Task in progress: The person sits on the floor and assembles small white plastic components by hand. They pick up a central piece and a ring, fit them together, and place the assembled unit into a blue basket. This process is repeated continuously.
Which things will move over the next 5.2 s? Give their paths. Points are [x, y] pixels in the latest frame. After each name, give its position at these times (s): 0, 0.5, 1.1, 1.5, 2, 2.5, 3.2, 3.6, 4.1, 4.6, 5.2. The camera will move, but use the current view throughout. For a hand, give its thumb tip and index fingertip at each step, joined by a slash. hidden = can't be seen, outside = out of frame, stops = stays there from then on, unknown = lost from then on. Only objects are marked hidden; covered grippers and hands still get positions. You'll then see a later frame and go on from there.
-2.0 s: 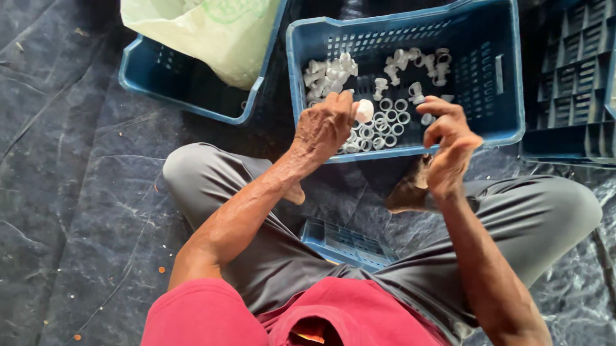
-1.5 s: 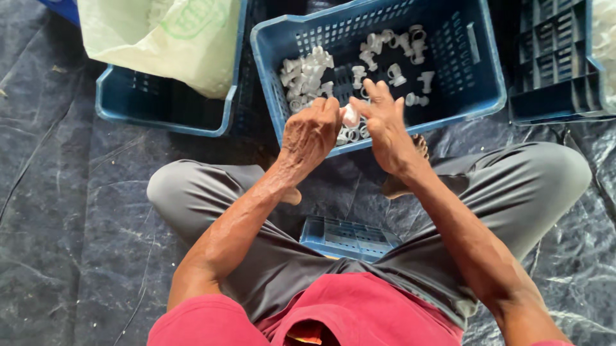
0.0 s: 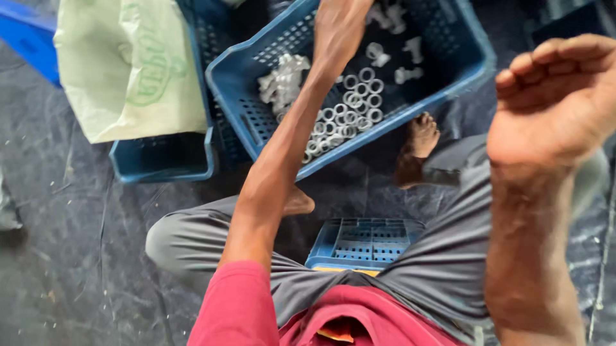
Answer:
white plastic tap fitting: hidden [312, 98] [316, 100] [329, 87] [303, 125] [295, 135] [304, 129] outside hidden hidden hidden
white plastic tap fitting: hidden hidden hidden hidden hidden hidden hidden [289, 153] [310, 129] [297, 126] [308, 140]
left hand: [375, 0]/outside [325, 109]/[312, 101] [328, 100]/[313, 102] [330, 93]/[324, 92] [295, 145]/[286, 141] [295, 149]/[283, 150] [302, 149]/[291, 146] [281, 130]/[290, 135] [303, 126]/[300, 119] [308, 141]/[279, 108] [299, 134]/[294, 110]
right hand: [615, 59]/[565, 70] [506, 76]/[488, 92] [495, 88]/[473, 106] [484, 53]/[454, 78] [312, 123]/[313, 132] [305, 116]/[292, 105] [305, 133]/[300, 122] outside [326, 117]/[324, 111] [318, 122]/[314, 123] [312, 131]/[312, 130]

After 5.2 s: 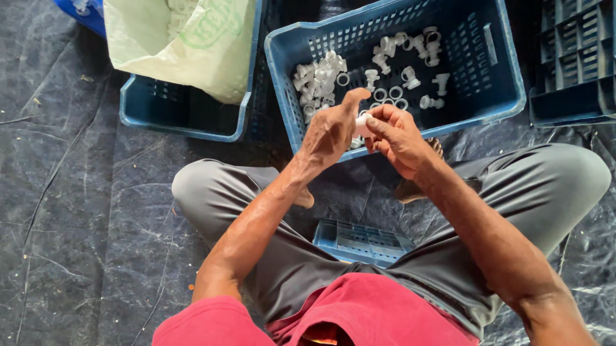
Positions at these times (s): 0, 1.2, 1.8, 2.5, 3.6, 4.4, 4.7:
white plastic tap fitting: [363, 125] hidden [351, 109] [352, 112] hidden hidden hidden
white plastic tap fitting: [410, 78] [410, 78] [410, 78] [410, 78] [410, 78] [411, 81] [371, 91]
left hand: [356, 116]/[364, 91] [367, 95]/[360, 110] [346, 84]/[350, 97] [341, 86]/[334, 101] [317, 66]/[318, 65] [272, 74]/[273, 69] [322, 76]/[316, 68]
right hand: [370, 117]/[365, 118] [381, 96]/[375, 113] [362, 119]/[359, 109] [431, 111]/[390, 109] [487, 71]/[479, 77] [411, 96]/[407, 74] [372, 111]/[370, 72]

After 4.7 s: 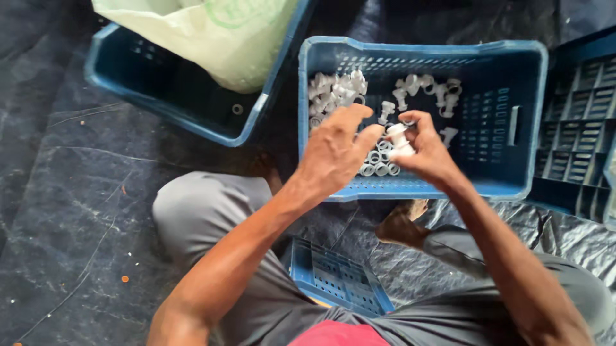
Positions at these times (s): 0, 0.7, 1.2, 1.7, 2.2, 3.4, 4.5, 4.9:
white plastic tap fitting: [399, 140] [400, 182] [391, 174] [382, 168] [544, 157] hidden hidden hidden
white plastic tap fitting: [386, 111] [386, 111] [386, 111] [386, 111] [386, 111] [384, 117] [382, 177] [376, 174]
left hand: [376, 128]/[367, 112] [395, 152]/[377, 162] [387, 141]/[371, 152] [382, 136]/[362, 148] [379, 139]/[370, 116] [313, 100]/[312, 92] [392, 170]/[377, 169] [379, 152]/[373, 149]
right hand: [392, 159]/[401, 118] [402, 174]/[387, 167] [437, 178]/[416, 154] [476, 172]/[434, 167] [537, 157]/[534, 161] [377, 114]/[387, 100] [388, 174]/[378, 164] [386, 196]/[387, 174]

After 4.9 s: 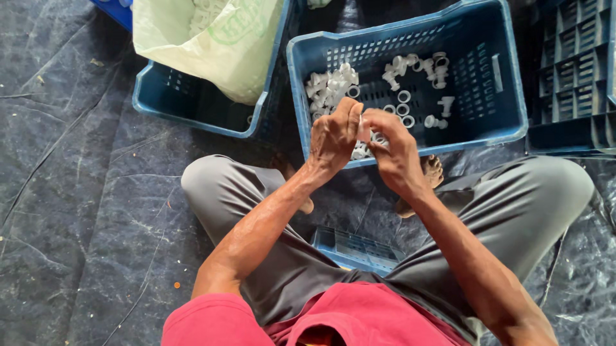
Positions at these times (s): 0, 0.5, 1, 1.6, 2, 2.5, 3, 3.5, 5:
white plastic tap fitting: [435, 122] [435, 122] [435, 122] [435, 122] [439, 130] [431, 123] [386, 122] [393, 135] [371, 145]
white plastic tap fitting: [446, 106] [446, 106] [446, 106] [446, 106] [446, 106] hidden hidden hidden [341, 111]
left hand: [358, 107]/[355, 109] [346, 99]/[342, 102] [370, 123]/[371, 114] [343, 100]/[336, 86] [315, 95]/[310, 83] [334, 99]/[331, 92] [383, 131]/[385, 115] [381, 138]/[376, 139] [369, 123]/[355, 131]
right hand: [374, 145]/[369, 124] [418, 156]/[397, 156] [373, 135]/[366, 135] [525, 102]/[519, 106] [444, 145]/[444, 111] [425, 119]/[431, 116] [407, 117]/[394, 117] [401, 139]/[406, 127] [397, 140]/[379, 122]

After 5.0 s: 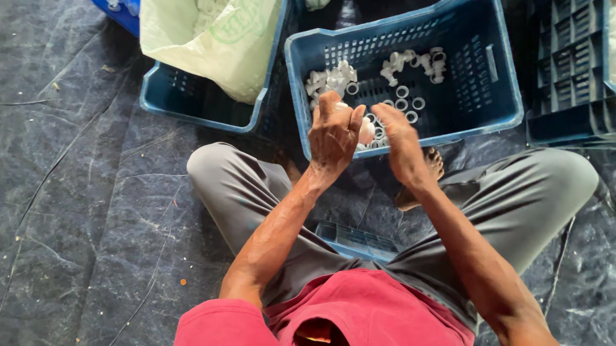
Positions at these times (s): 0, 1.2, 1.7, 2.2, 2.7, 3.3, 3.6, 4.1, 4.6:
white plastic tap fitting: [365, 131] [351, 122] [363, 129] hidden hidden hidden hidden hidden hidden
white plastic tap fitting: [341, 108] [323, 103] [331, 114] [329, 113] [368, 134] [364, 138] [359, 133] [356, 139] [372, 117]
white plastic ring: hidden hidden hidden hidden hidden hidden hidden [379, 152] [431, 126]
left hand: [362, 110]/[350, 119] [348, 100]/[335, 112] [359, 120]/[353, 126] [349, 120]/[328, 97] [367, 125]/[362, 120] [359, 118]/[352, 124] [352, 112]/[346, 118] [357, 120]/[352, 124] [341, 115]/[332, 102]
right hand: [389, 124]/[373, 110] [405, 147]/[377, 140] [361, 131]/[357, 131] [601, 96]/[565, 80] [397, 117]/[383, 125] [389, 125]/[376, 115] [432, 115]/[385, 124] [381, 129]/[366, 139] [431, 97]/[425, 103]

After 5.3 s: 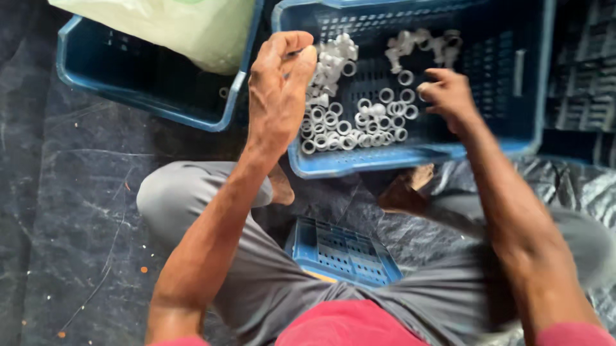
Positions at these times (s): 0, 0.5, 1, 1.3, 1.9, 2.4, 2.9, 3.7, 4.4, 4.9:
white plastic tap fitting: [394, 60] [388, 69] [390, 101] [392, 144] [374, 152] [377, 153] [377, 156] outside hidden hidden
white plastic tap fitting: hidden hidden [449, 60] [449, 60] [449, 60] [449, 60] [449, 60] [449, 60] [449, 60] [402, 81]
left hand: [309, 51]/[307, 37] [265, 36]/[257, 14] [377, 108]/[361, 94] [391, 155]/[386, 139] [368, 142]/[356, 143] [369, 147]/[356, 149] [370, 148]/[356, 149] [350, 136]/[340, 107] [282, 113]/[275, 87] [290, 108]/[281, 85]
right hand: [424, 87]/[424, 78] [379, 79]/[375, 56] [382, 118]/[409, 75] [397, 153]/[394, 125] [408, 149]/[400, 141] [446, 126]/[384, 131] [465, 137]/[418, 118] outside/[608, 117] [438, 83]/[456, 59] [407, 84]/[413, 76]

